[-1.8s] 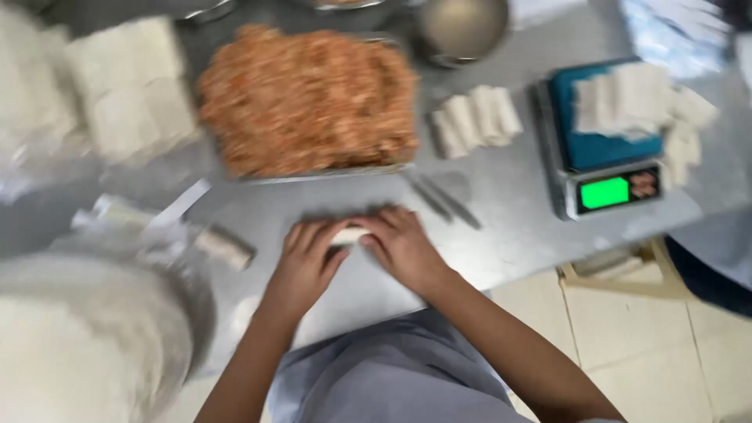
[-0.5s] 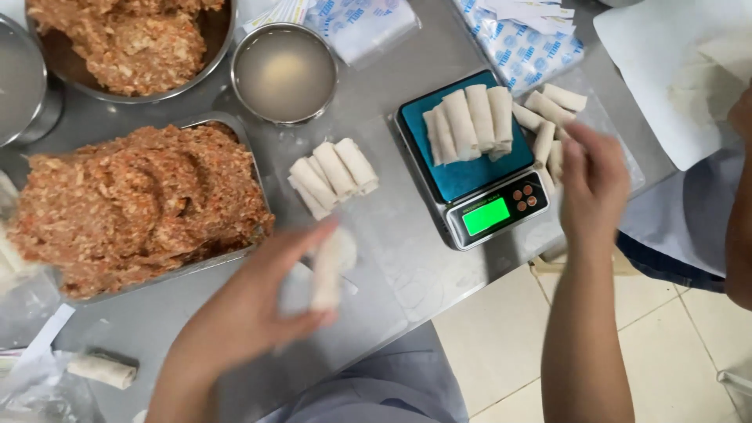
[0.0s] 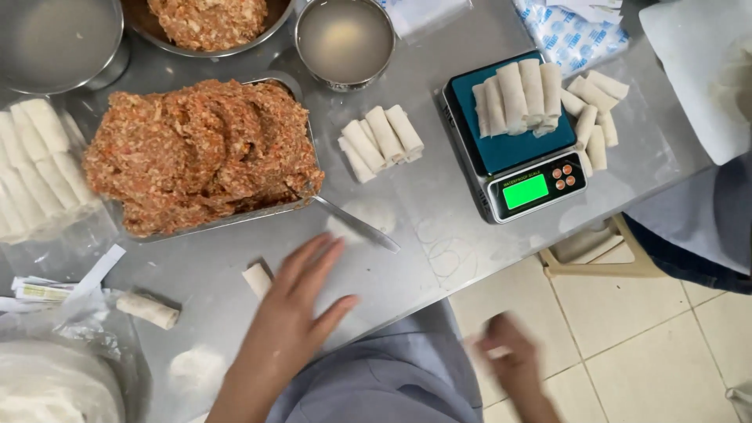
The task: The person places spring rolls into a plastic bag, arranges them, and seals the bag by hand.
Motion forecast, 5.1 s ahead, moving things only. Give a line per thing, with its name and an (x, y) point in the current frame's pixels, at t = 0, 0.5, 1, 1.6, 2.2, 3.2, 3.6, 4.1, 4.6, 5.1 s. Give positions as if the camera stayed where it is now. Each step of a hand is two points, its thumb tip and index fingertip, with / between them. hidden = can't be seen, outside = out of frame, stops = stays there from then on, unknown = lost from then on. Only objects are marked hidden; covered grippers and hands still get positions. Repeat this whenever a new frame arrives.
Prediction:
single spring roll: (259, 281) (259, 281) (259, 281) (259, 281) (312, 274) stops
single spring roll: (148, 310) (148, 310) (148, 310) (130, 302) (304, 280) stops
pile of spring rolls: (517, 98) (531, 95) (413, 191) (398, 191) stops
clear plastic bag: hidden hidden hidden hidden hidden hidden (253, 403) (275, 331) (219, 335) (279, 351)
left hand: (353, 299)/(340, 244) (505, 130)/(531, 61) (406, 226)/(415, 163) (188, 322)/(152, 289) (323, 304)/(278, 260) (247, 347)/(208, 307) (240, 383)/(225, 376) (276, 337)/(263, 325) (233, 363)/(225, 336) (302, 403)/(311, 381)
right hand: (475, 343)/(482, 350) (516, 141)/(540, 61) (430, 224)/(428, 158) (344, 310)/(334, 277) (319, 292)/(311, 260) (453, 85)/(449, 89) (311, 385)/(308, 379) (309, 337)/(321, 343) (327, 330)/(315, 321) (306, 355)/(303, 309)

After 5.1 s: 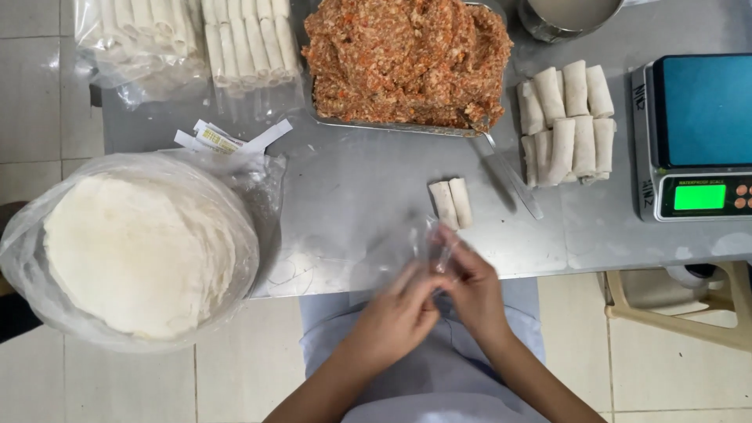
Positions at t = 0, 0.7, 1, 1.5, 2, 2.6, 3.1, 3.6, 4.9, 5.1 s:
single spring roll: (461, 202) (461, 202) (461, 202) (519, 254) (564, 236) (619, 213) stops
single spring roll: (443, 204) (443, 204) (443, 204) (509, 260) (585, 214) stops
pile of spring rolls: (568, 150) (568, 150) (568, 150) (568, 150) (576, 144) (600, 134) hidden hidden hidden hidden
clear plastic bag: (405, 258) (372, 245) (356, 243) (360, 250) (332, 230) stops
bunch of spring rolls: hidden hidden hidden hidden hidden (580, 195) (591, 248) (608, 226) (608, 222) (615, 216)
left hand: (426, 307)/(446, 289) (336, 230)/(332, 227) (306, 216)/(304, 213) (395, 208)/(402, 187) (556, 144)/(577, 141) (569, 210)/(584, 165) (571, 162)/(608, 153) (605, 209)/(607, 197) (554, 155)/(582, 149) (561, 162)/(579, 151)
right hand: (432, 269)/(440, 228) (421, 285)/(423, 275) (448, 300)/(442, 263) (513, 281)/(510, 248) (589, 144)/(617, 115) (579, 207)/(567, 182) (590, 232)/(573, 213) (606, 208)/(587, 185) (606, 204)/(599, 188) (620, 196)/(609, 181)

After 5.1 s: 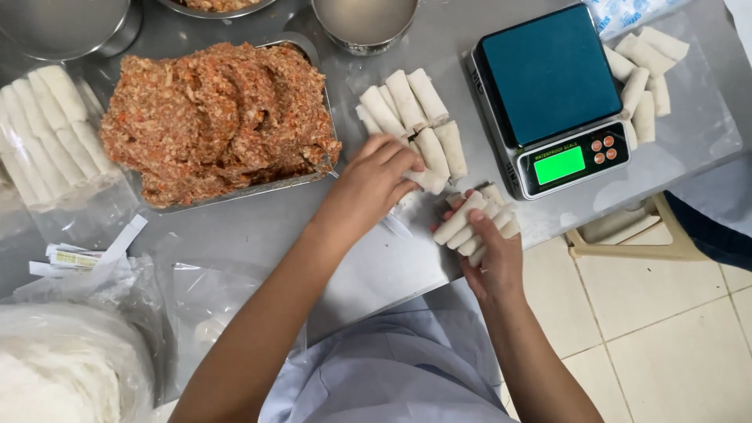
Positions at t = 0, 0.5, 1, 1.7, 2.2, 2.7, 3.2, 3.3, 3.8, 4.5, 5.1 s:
clear plastic bag: (217, 308) (217, 308) (217, 308) (217, 308) (217, 308) (219, 302) (219, 314) (207, 321) (257, 280) (270, 276) (264, 282)
bunch of spring rolls: (476, 227) (492, 232) (407, 276) (266, 296) (368, 315) (300, 372) (300, 320) (305, 321) (322, 287) (311, 284) (287, 283)
left hand: (413, 184)/(422, 171) (433, 182)/(458, 166) (340, 258)/(349, 208) (232, 356)/(195, 297) (288, 380)/(228, 361) (233, 364)/(229, 351) (275, 377)/(284, 370) (261, 357)/(259, 338) (315, 330)/(303, 316) (318, 334)/(320, 310) (325, 318)/(323, 309)
right hand: (470, 209)/(465, 189) (494, 215)/(494, 210) (399, 267)/(403, 247) (282, 328)/(299, 282) (374, 355)/(378, 285) (308, 399)/(291, 328) (295, 372)/(309, 294) (300, 365)/(302, 301) (329, 326)/(341, 274) (328, 322)/(338, 267) (327, 327)/(320, 272)

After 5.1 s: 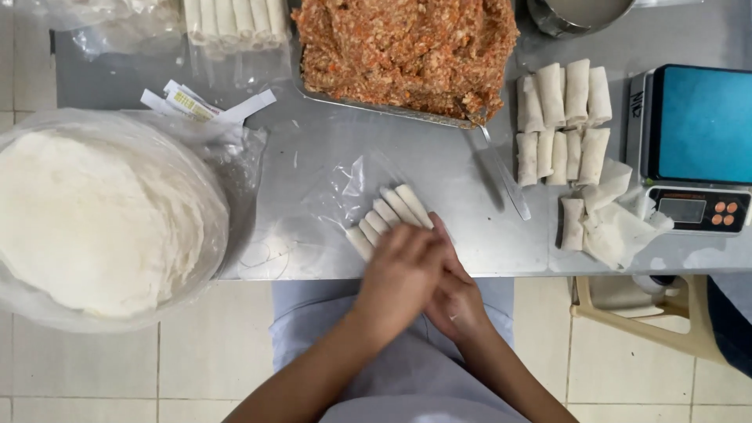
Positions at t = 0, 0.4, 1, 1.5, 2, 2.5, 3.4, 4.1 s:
clear plastic bag: (370, 209) (395, 220) (409, 214) (381, 219) (369, 237) (371, 232) (365, 222) (365, 222)
bunch of spring rolls: (389, 220) (404, 230) (407, 205) (373, 207) (351, 232) (357, 219) (347, 210) (347, 210)
bunch of spring rolls: hidden hidden hidden hidden hidden hidden (564, 165) (558, 231)
left hand: (440, 261)/(444, 251) (423, 283)/(442, 246) (424, 278)/(450, 254) (390, 310)/(419, 288) (439, 269)/(437, 257) (304, 229)/(319, 204) (530, 163)/(530, 170) (557, 227)/(565, 197)
right hand: (423, 273)/(431, 220) (432, 298)/(443, 243) (438, 289)/(427, 246) (386, 272)/(375, 264) (415, 282)/(411, 270) (377, 269)/(370, 271) (590, 168)/(628, 137) (571, 230)/(557, 201)

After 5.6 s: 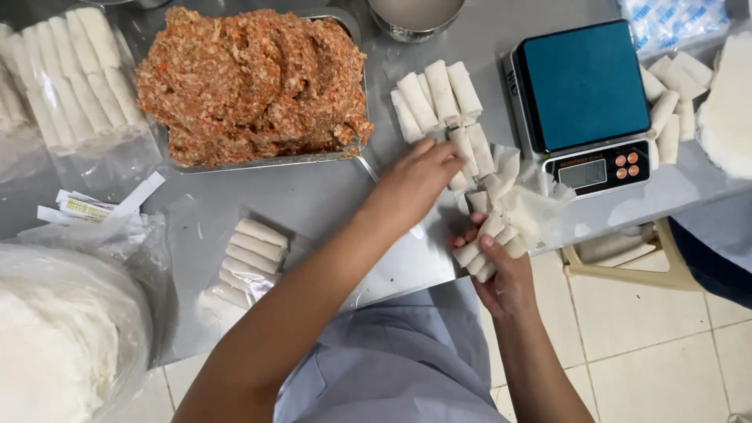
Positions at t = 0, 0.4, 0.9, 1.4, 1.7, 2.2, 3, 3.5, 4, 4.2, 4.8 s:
clear plastic bag: (259, 273) (259, 273) (259, 273) (259, 273) (259, 273) (259, 273) (259, 273) (275, 281) (276, 281) (292, 283) (306, 281)
bunch of spring rolls: (249, 262) (249, 262) (249, 262) (249, 262) (249, 262) (249, 262) (249, 262) (249, 262) (249, 262) (249, 262) (263, 269)
bunch of spring rolls: (490, 248) (480, 243) (506, 256) (470, 231) (527, 251) (408, 297) (269, 272) (387, 349) (355, 319) (349, 305) (343, 303)
left hand: (448, 178)/(459, 173) (460, 240)/(462, 208) (466, 160)/(471, 158) (447, 225)/(454, 200) (477, 180)/(490, 160) (352, 280)/(370, 232) (257, 321)/(248, 228) (336, 340)/(326, 297) (340, 347)/(342, 315) (356, 343)/(362, 322) (273, 283)/(268, 254)
right hand: (482, 237)/(475, 218) (473, 227)/(474, 214) (505, 243)/(498, 223) (462, 220)/(472, 201) (525, 239)/(530, 243) (413, 292)/(413, 257) (305, 295)/(347, 250) (411, 365)/(407, 309) (370, 338)/(384, 281) (372, 329)/(389, 272) (363, 313)/(368, 275)

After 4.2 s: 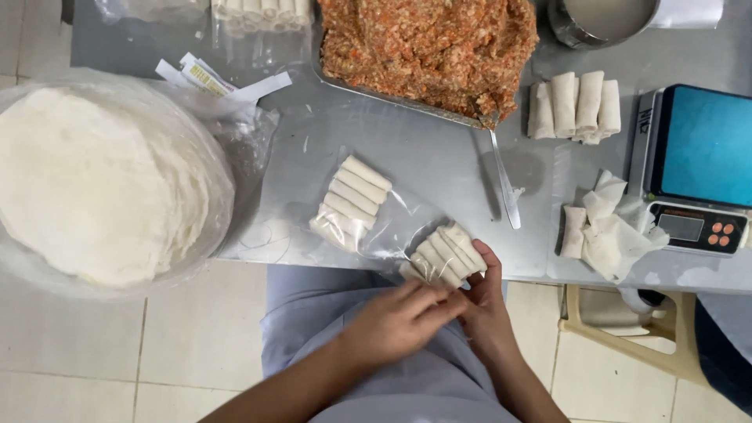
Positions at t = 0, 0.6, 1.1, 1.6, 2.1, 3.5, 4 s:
clear plastic bag: (378, 223) (392, 227) (398, 232) (378, 182) (378, 182) (382, 197) (381, 190)
bunch of spring rolls: (351, 202) (364, 198) (374, 212) (351, 153) (377, 143) (381, 156) (381, 156)
bunch of spring rolls: (444, 258) (437, 255) (426, 240) (396, 199) (381, 197) (389, 209) (389, 209)
crumpled wrapper scraps: (618, 229) (618, 229) (618, 229) (618, 229) (618, 229) (725, 109) hidden
left hand: (437, 297)/(442, 281) (374, 213)/(383, 184) (379, 223)/(394, 195) (432, 245)/(445, 213) (392, 246)/(385, 212) (334, 238)/(330, 216) (357, 237)/(358, 218)
right hand: (449, 292)/(475, 246) (444, 274)/(451, 242) (441, 256)/(451, 221) (440, 221)/(447, 209) (410, 254)/(423, 230) (660, 80)/(650, 82) (596, 150)/(576, 155)

